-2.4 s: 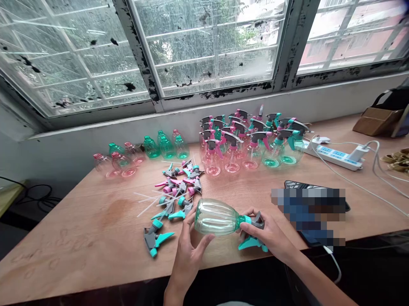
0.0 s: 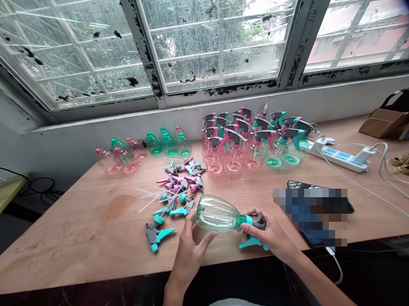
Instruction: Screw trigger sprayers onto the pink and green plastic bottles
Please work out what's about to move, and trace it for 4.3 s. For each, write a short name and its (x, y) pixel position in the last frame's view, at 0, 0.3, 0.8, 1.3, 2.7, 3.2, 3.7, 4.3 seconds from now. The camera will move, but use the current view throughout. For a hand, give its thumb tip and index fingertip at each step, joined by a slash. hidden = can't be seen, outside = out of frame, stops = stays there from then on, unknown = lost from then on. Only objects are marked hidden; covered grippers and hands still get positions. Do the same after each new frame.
green plastic bottle: (218, 213) (217, 212) (219, 211) (219, 212) (218, 214) (219, 215) (219, 215) (221, 225)
teal and grey trigger sprayer: (258, 228) (257, 227) (259, 227) (258, 227) (258, 228) (259, 228) (258, 229) (265, 248)
left hand: (214, 228)/(199, 201) (212, 228)/(199, 202) (210, 227)/(200, 203) (210, 225)/(201, 204) (211, 227)/(203, 208) (210, 229)/(204, 213) (210, 230)/(204, 211) (210, 242)/(204, 219)
right hand: (241, 224)/(245, 222) (241, 223)/(245, 221) (242, 222)/(246, 221) (242, 222)/(247, 220) (242, 224)/(245, 222) (243, 221)/(243, 219) (243, 225)/(243, 222) (249, 226)/(249, 248)

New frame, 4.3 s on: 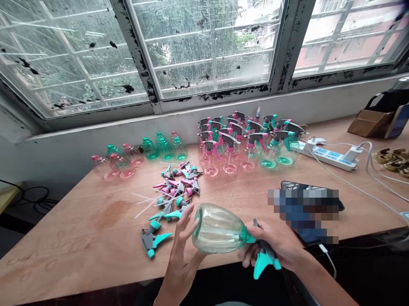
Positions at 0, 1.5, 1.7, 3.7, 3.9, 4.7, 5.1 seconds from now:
green plastic bottle: (219, 229) (218, 247) (226, 226) (214, 184) stops
teal and grey trigger sprayer: (263, 250) (265, 248) (269, 232) (219, 163) stops
pink plastic bottle: (123, 167) (123, 167) (123, 167) (123, 167) (120, 167) (151, 201) (182, 234)
left hand: (206, 246)/(200, 223) (210, 258)/(204, 214) (216, 237)/(220, 207) (129, 160)/(120, 153) (123, 158)/(114, 155) unknown
right hand: (244, 228)/(245, 250) (249, 264)/(246, 244) (252, 242)/(252, 230) unknown

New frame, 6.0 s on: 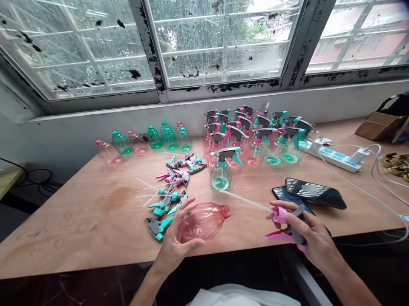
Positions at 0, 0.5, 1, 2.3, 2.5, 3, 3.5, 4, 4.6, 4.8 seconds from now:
pink plastic bottle: (203, 222) (206, 215) (206, 212) (234, 212) (236, 213) (228, 213) (221, 208) stops
pink and grey trigger sprayer: (291, 229) (307, 233) (293, 232) (276, 224) (277, 225) (267, 225) (259, 221) stops
left hand: (205, 239)/(196, 207) (212, 227)/(195, 195) (206, 219)/(195, 195) (236, 223)/(220, 193) (241, 225)/(222, 192) (230, 227)/(211, 193) (223, 221)/(202, 189) (224, 222)/(204, 190) (224, 223)/(203, 190) (224, 224)/(207, 192)
right hand: (284, 214)/(271, 205) (298, 213)/(283, 211) (286, 211)/(274, 210) (260, 217)/(261, 216) (264, 213)/(264, 215) (256, 212)/(252, 214) (245, 214)/(245, 211) (246, 215)/(248, 214) stops

